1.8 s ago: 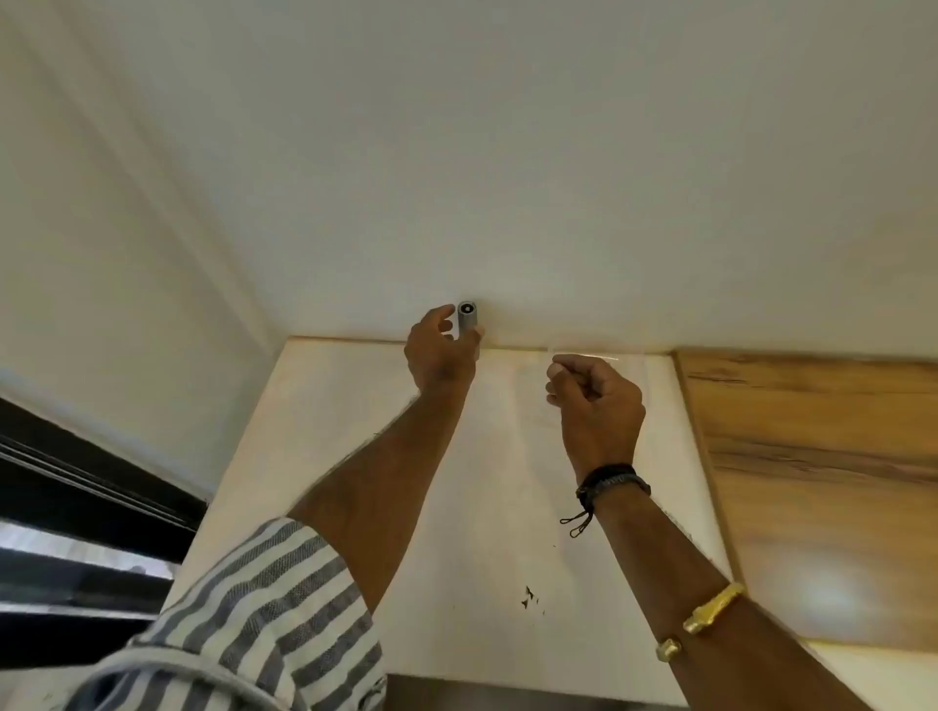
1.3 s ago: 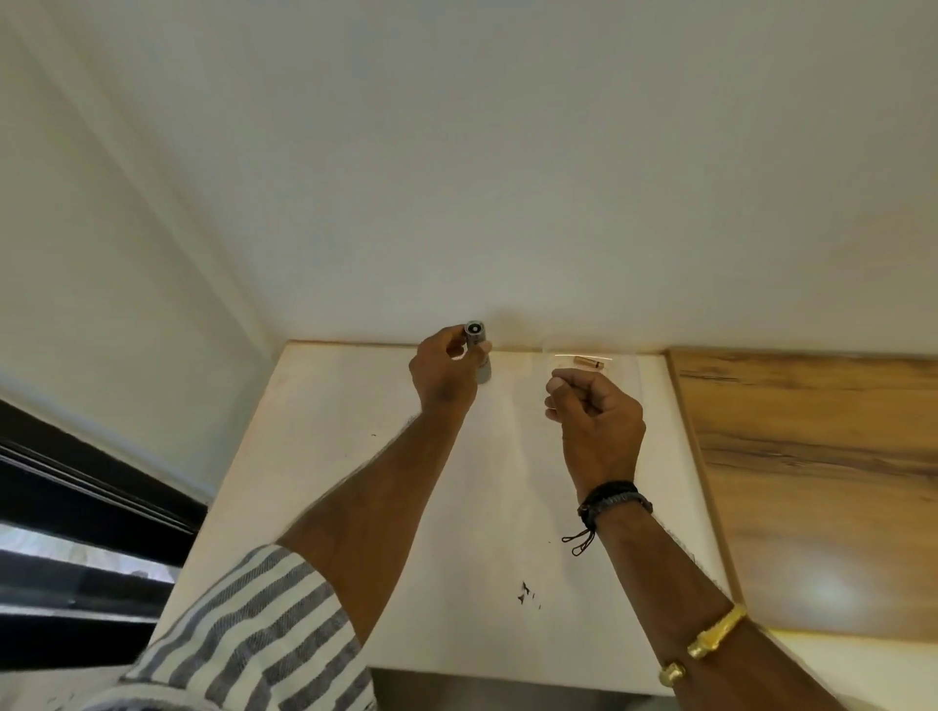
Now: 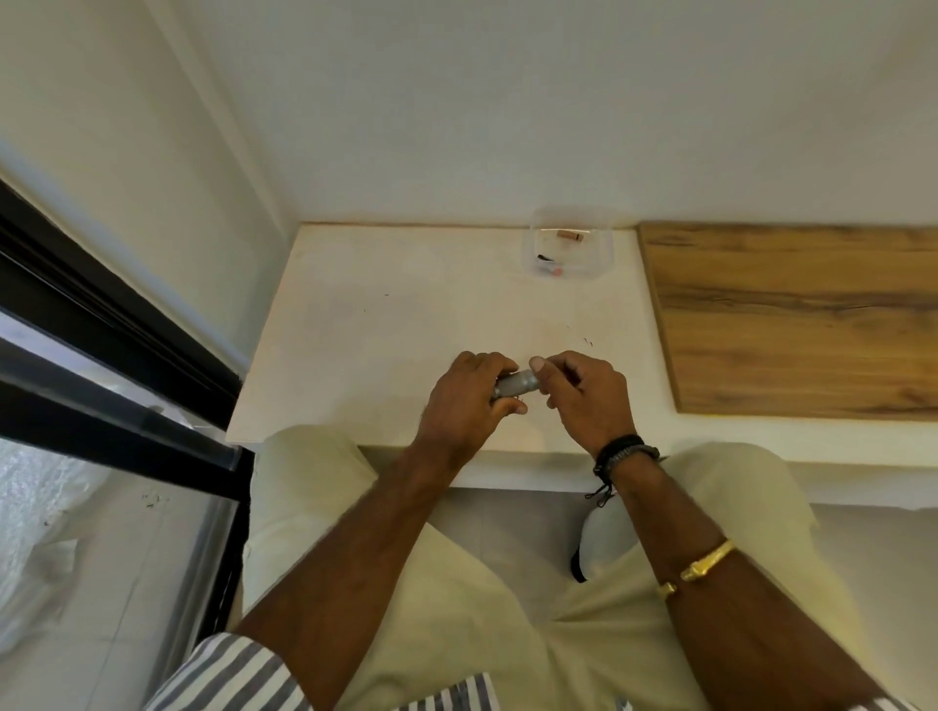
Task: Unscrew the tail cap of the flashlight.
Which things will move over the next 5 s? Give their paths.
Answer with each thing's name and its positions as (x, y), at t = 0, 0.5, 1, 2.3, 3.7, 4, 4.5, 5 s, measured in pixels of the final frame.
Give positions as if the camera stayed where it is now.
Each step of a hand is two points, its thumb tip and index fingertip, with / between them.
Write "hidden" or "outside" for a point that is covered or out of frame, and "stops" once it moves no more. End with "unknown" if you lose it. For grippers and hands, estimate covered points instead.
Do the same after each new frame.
silver flashlight tail cap: (535, 378) (538, 368) (537, 372) (535, 379) (540, 382) (540, 383) (540, 380) (562, 360)
left hand: (527, 401)/(511, 374) (520, 377)/(518, 375) (517, 382)/(514, 371) stops
right hand: (539, 356)/(537, 373) (540, 364)/(536, 354) (538, 373)/(536, 363) (535, 370)/(539, 363) (538, 394)/(534, 369) (539, 378)/(539, 371) (539, 373)/(540, 365) (561, 365)/(563, 345)

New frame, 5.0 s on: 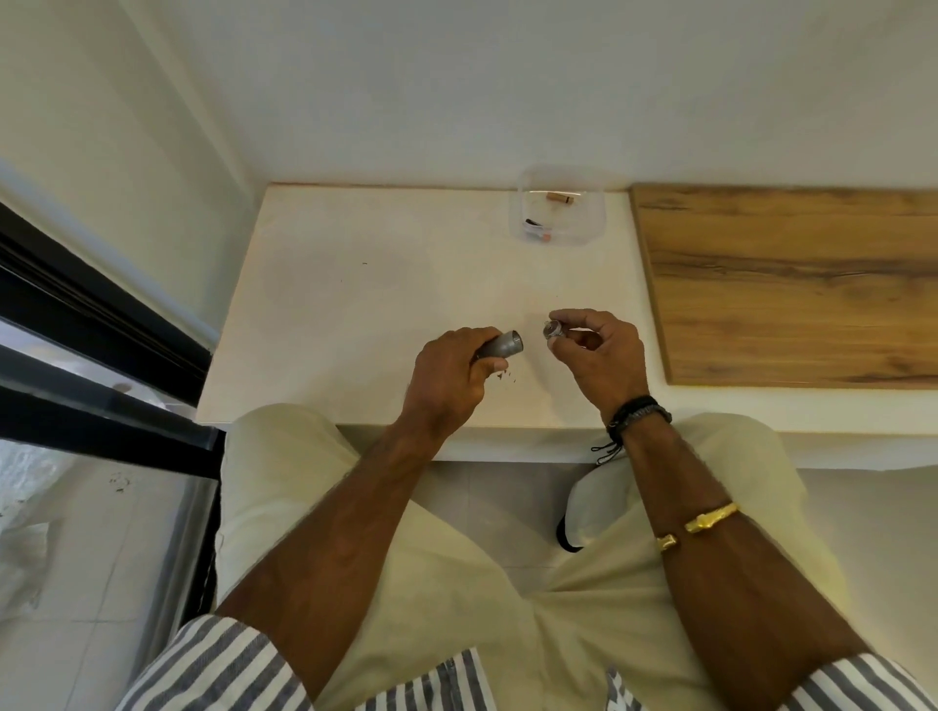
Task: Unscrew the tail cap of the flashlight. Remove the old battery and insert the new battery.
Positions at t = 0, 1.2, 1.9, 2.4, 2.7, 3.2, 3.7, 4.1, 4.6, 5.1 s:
silver flashlight body: (494, 347) (508, 353) (475, 315) (481, 315) stops
silver flashlight tail cap: (553, 331) (588, 323) stops
black battery holder: hidden hidden (546, 336) (550, 328) (550, 327) (525, 335) (523, 358) (528, 372) (523, 365) (523, 359)
copper-colored battery: hidden hidden (549, 339) (555, 326) (555, 325) (530, 334) hidden hidden hidden (542, 357)
left hand: (500, 355)/(501, 338) (490, 363)/(512, 340) (477, 324)/(480, 305) (488, 320)/(482, 302) (493, 325)/(483, 298) (501, 337)/(496, 312) (513, 357)/(512, 337) (522, 373)/(522, 349) (517, 361)/(517, 339) (508, 350)/(508, 338)
right hand: (551, 337)/(553, 315) (538, 335)/(528, 332) (555, 334)/(547, 333) (559, 337)/(553, 328) (559, 336)/(553, 329) (543, 341)/(535, 334) (530, 355)/(528, 354) (532, 366)/(530, 367) (533, 361)/(531, 361) (550, 335)/(545, 339)

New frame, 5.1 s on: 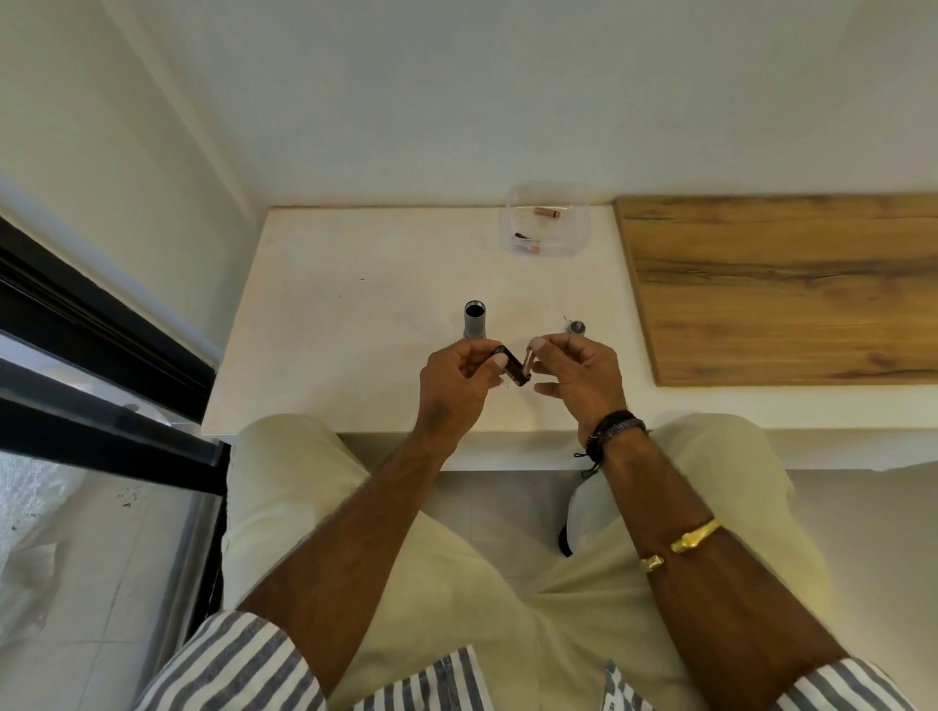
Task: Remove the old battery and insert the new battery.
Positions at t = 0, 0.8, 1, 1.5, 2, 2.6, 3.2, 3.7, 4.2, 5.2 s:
copper-colored battery: (529, 361) (593, 324) (584, 326) stops
copper-colored battery: hidden hidden hidden hidden hidden hidden (532, 347) (600, 325) (591, 329) (590, 329)
left hand: (498, 357)/(498, 345) (496, 364)/(504, 348) (501, 365)/(508, 346) (504, 373)/(506, 350) (509, 377)/(508, 353) (511, 374)/(511, 350) (499, 365)/(496, 347) stops
right hand: (538, 341)/(534, 345) (605, 335)/(603, 326) (592, 339)/(591, 331) (552, 347)/(548, 339) (517, 367)/(515, 361) (522, 373)/(523, 359) (531, 343)/(536, 330) (600, 334)/(608, 326) (593, 331)/(597, 328) (516, 378)/(504, 365)

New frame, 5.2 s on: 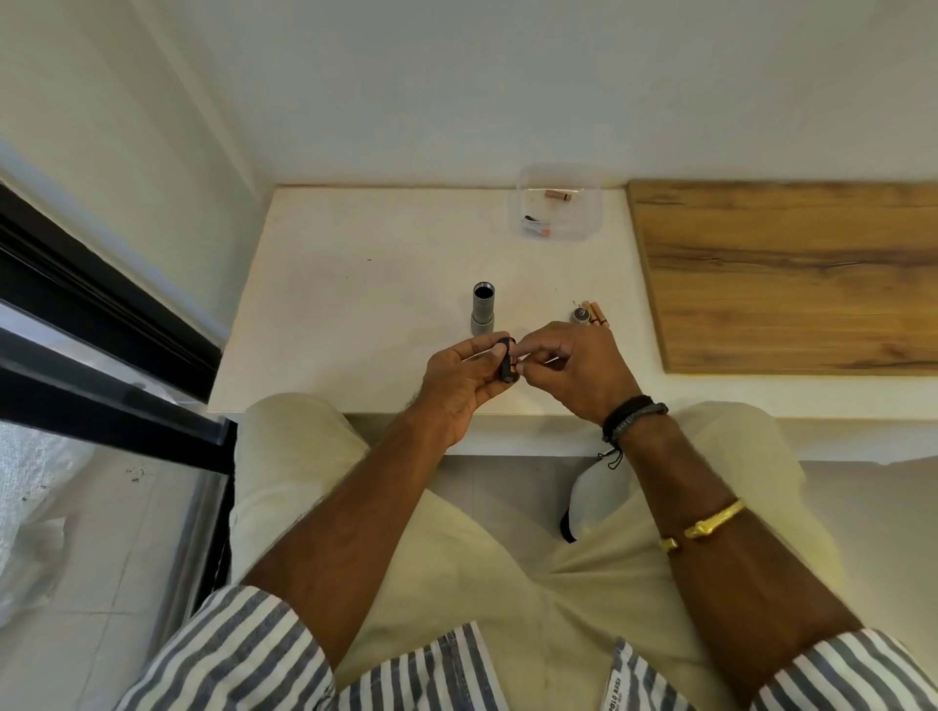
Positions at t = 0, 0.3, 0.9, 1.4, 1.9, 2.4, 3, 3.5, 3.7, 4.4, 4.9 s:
copper-colored battery: (514, 359) (515, 366) (518, 371) (511, 356) (613, 307) (608, 316) stops
black battery: (532, 220) (532, 220) (532, 220) (532, 220) (532, 220) (532, 220) (532, 220) (532, 220) (531, 218) (536, 194) (530, 304)
right hand: (524, 362)/(513, 348) (521, 368)/(510, 357) (518, 378)/(503, 363) (521, 365)/(512, 356) (616, 314)/(624, 306) (612, 328)/(615, 318) (585, 270)/(582, 259) (557, 188)/(555, 197) (544, 205)/(554, 203) (555, 205)/(539, 188) (539, 315)/(527, 293)

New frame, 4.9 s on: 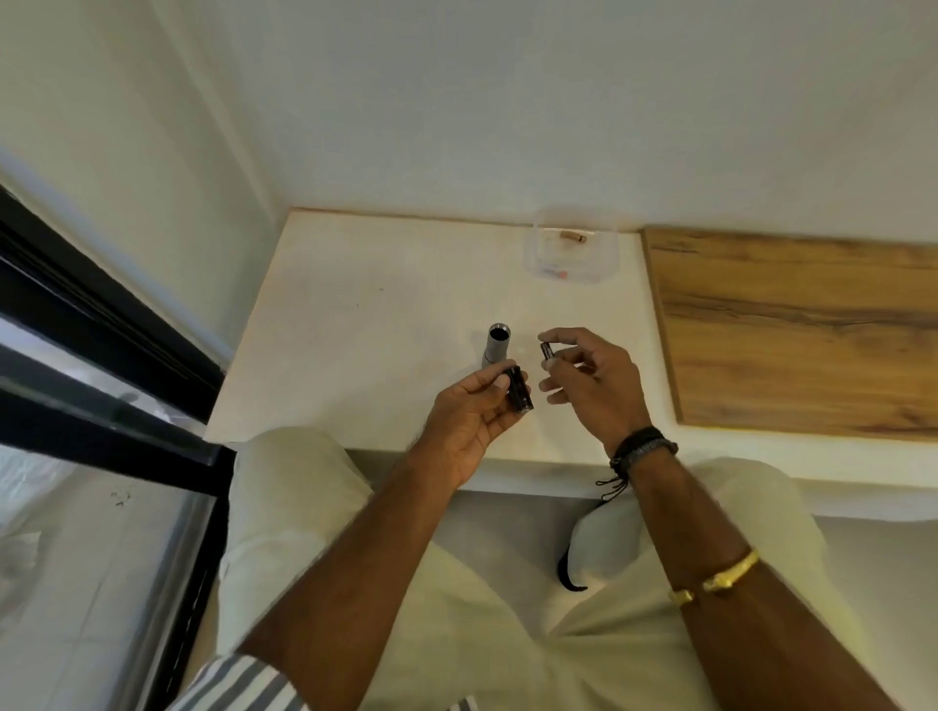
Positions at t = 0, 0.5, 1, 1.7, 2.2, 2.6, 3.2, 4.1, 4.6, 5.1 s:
black battery: (548, 353) (531, 390) (528, 410) (527, 405) (522, 401) (522, 400) (520, 395) hidden hidden hidden
silver and orange battery: (555, 273) (555, 273) (555, 273) (555, 273) (555, 273) (555, 273) (555, 273) (572, 338) (539, 389) (535, 403)
left hand: (506, 384)/(515, 368) (504, 388)/(511, 372) (515, 399)/(521, 388) (513, 396)/(519, 382) (516, 392)/(519, 381) (517, 391)/(520, 382) (515, 385)/(519, 377) (508, 388)/(516, 376) (513, 394)/(522, 380) (521, 401)/(526, 384)
right hand: (555, 363)/(543, 340) (543, 396)/(535, 379) (539, 412)/(531, 398) (539, 407)/(533, 396) (576, 324)/(577, 315) (575, 246)/(574, 239) (561, 252)/(562, 253) (580, 340)/(575, 323) (548, 388)/(549, 369) (542, 392)/(539, 379)

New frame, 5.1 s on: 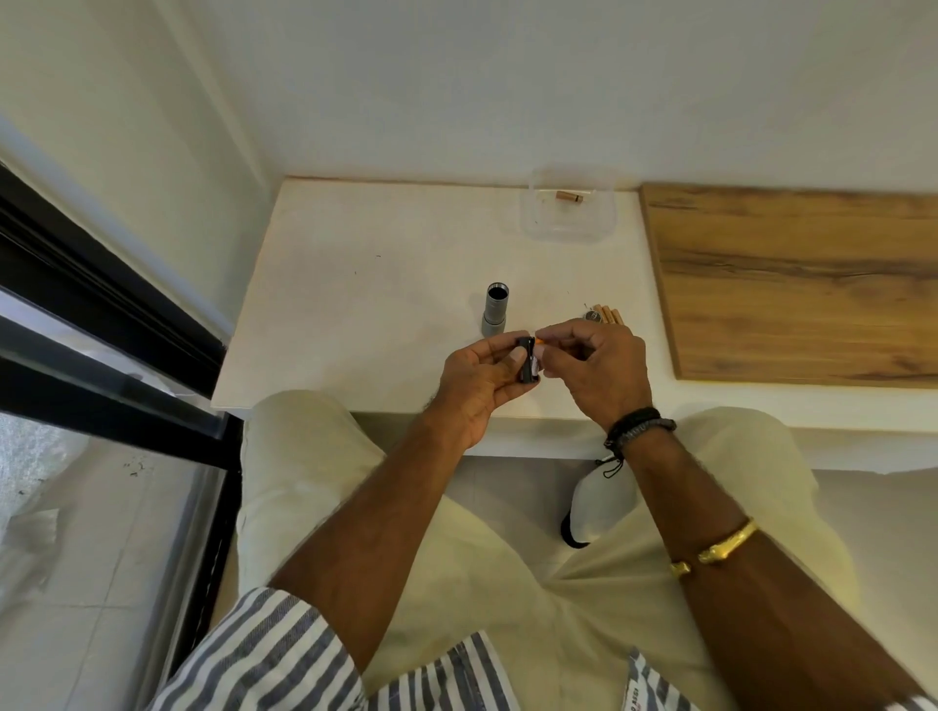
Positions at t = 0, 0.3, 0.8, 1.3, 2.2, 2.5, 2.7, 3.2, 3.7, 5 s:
silver and orange battery: (535, 356) (534, 360) (534, 365) (520, 357) (513, 351) (514, 347) hidden hidden hidden hidden
copper-colored battery: (570, 196) (570, 196) (570, 196) (570, 196) (570, 196) (565, 194) (565, 203) (565, 233) (540, 347) (520, 347)
right hand: (542, 345)/(539, 333) (539, 348)/(536, 334) (542, 355)/(539, 344) (558, 321)/(559, 312) (578, 202)/(570, 190) (579, 203)/(573, 199) (586, 196)/(579, 196) (575, 253)/(570, 237) (552, 341)/(549, 328) (530, 354)/(525, 339)

